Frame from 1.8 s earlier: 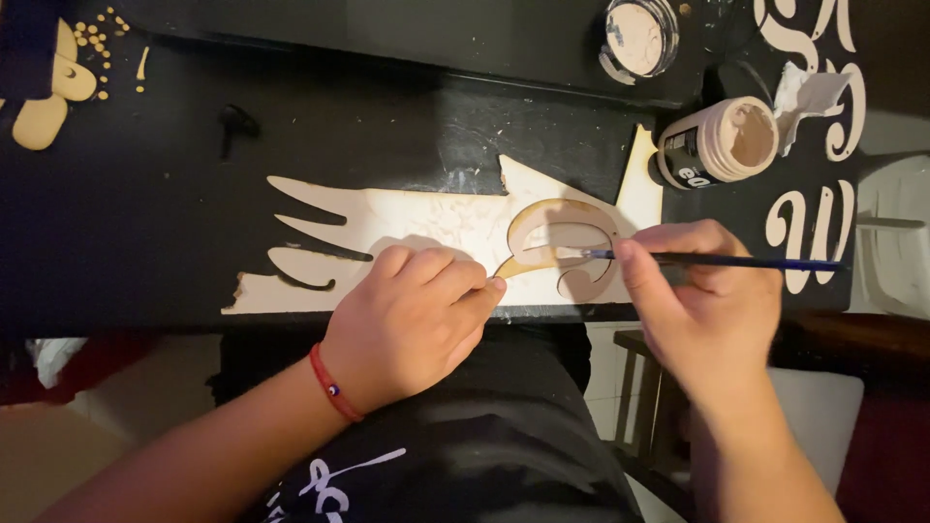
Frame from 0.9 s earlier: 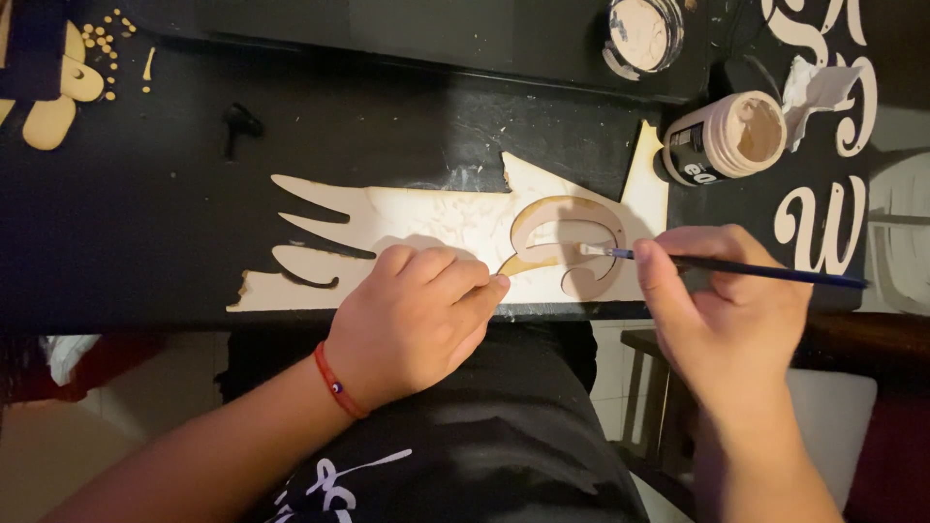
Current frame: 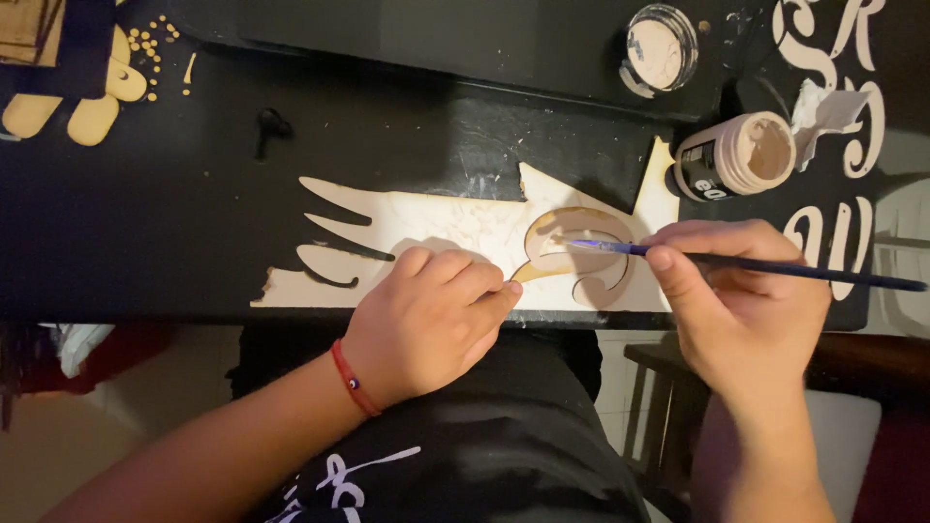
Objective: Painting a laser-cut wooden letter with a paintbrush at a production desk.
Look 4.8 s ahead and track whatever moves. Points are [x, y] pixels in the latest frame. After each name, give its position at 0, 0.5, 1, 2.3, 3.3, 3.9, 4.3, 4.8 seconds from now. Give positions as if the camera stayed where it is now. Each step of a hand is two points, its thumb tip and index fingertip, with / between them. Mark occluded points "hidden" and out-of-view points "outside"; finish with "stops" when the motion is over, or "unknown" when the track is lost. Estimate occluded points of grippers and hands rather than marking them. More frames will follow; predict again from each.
thin dark-handled paintbrush: [738, 263] [724, 248] [720, 231] [692, 273] [688, 254] [736, 240] [741, 250] [684, 240]
right hand: [651, 252]/[668, 256] [641, 237]/[653, 246] [632, 225]/[645, 232] [616, 261]/[637, 262] [623, 247]/[636, 250] [664, 228]/[678, 236] [658, 239]/[674, 247] [619, 229]/[632, 232]

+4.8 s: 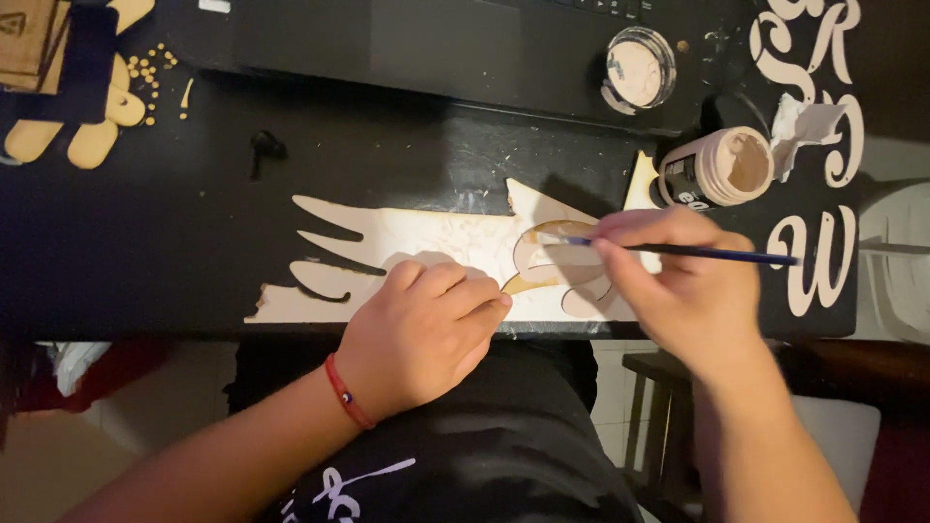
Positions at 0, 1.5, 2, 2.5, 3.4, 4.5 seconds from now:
thin dark-handled paintbrush: [668, 248] [715, 200] [724, 215] [719, 215] [729, 229] [786, 246]
right hand: [606, 238]/[618, 241] [652, 183]/[663, 201] [659, 214]/[675, 221] [653, 211]/[661, 219] [665, 223]/[681, 232] [711, 236]/[729, 250]

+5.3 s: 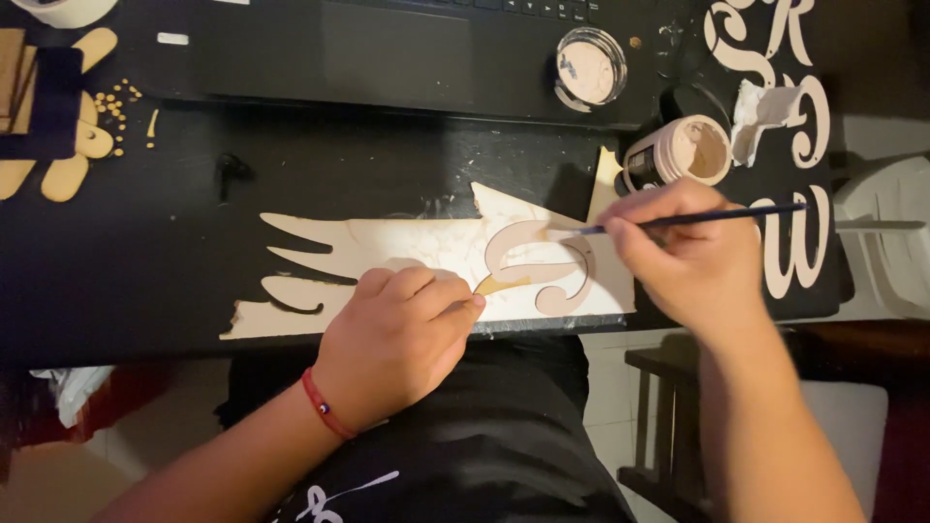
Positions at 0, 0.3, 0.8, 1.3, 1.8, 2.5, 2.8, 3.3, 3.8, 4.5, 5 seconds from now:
thin dark-handled paintbrush: [679, 219] [671, 226] [663, 225] [655, 237] [676, 227] [715, 288] [769, 283] [851, 157] [823, 150] [863, 229] [633, 296]
left hand: [464, 315]/[470, 311] [465, 316]/[471, 313] [462, 317]/[472, 311] [468, 314]/[469, 312] [466, 322]/[473, 311] [466, 321]/[474, 307] [466, 321]/[471, 315] [483, 317]/[490, 303] [485, 317]/[492, 300] [481, 321]/[489, 303] [459, 306]/[459, 313]
right hand: [614, 222]/[626, 228] [611, 226]/[626, 231] [605, 227]/[621, 230] [590, 226]/[614, 229] [594, 206]/[613, 215] [710, 290]/[714, 280] [763, 286]/[784, 280] [790, 152]/[792, 144] [769, 150]/[771, 145] [838, 220]/[841, 218] [600, 295]/[616, 297]

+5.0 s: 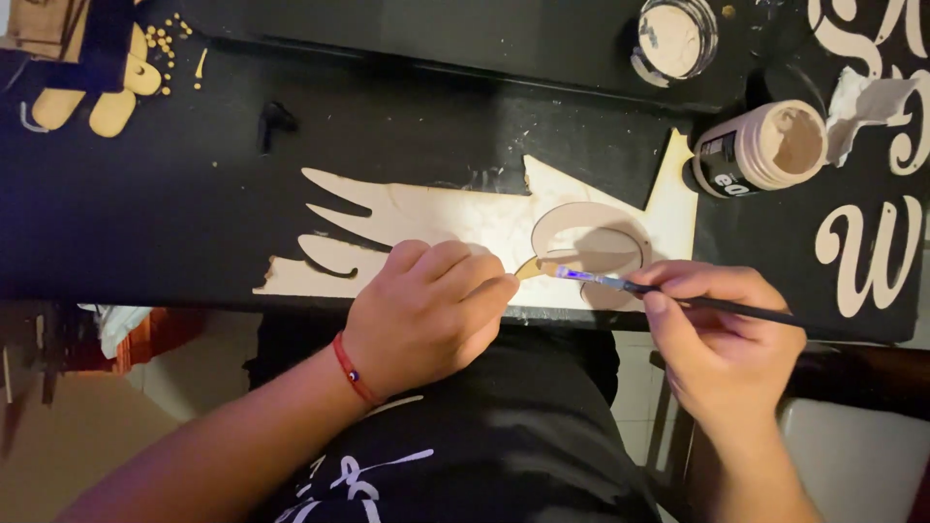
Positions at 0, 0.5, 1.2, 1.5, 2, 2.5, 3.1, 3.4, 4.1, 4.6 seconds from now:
thin dark-handled paintbrush: [690, 299] [712, 294] [747, 280] [723, 281] [733, 279] [720, 260] [787, 272] [774, 278] [786, 279] [814, 277]
right hand: [651, 294]/[670, 298] [641, 281]/[653, 288] [662, 275]/[675, 283] [642, 275]/[654, 283] [656, 270]/[669, 277] [645, 256]/[658, 264] [705, 270]/[716, 280] [695, 274]/[713, 279] [700, 273]/[713, 284] [730, 269]/[741, 279]

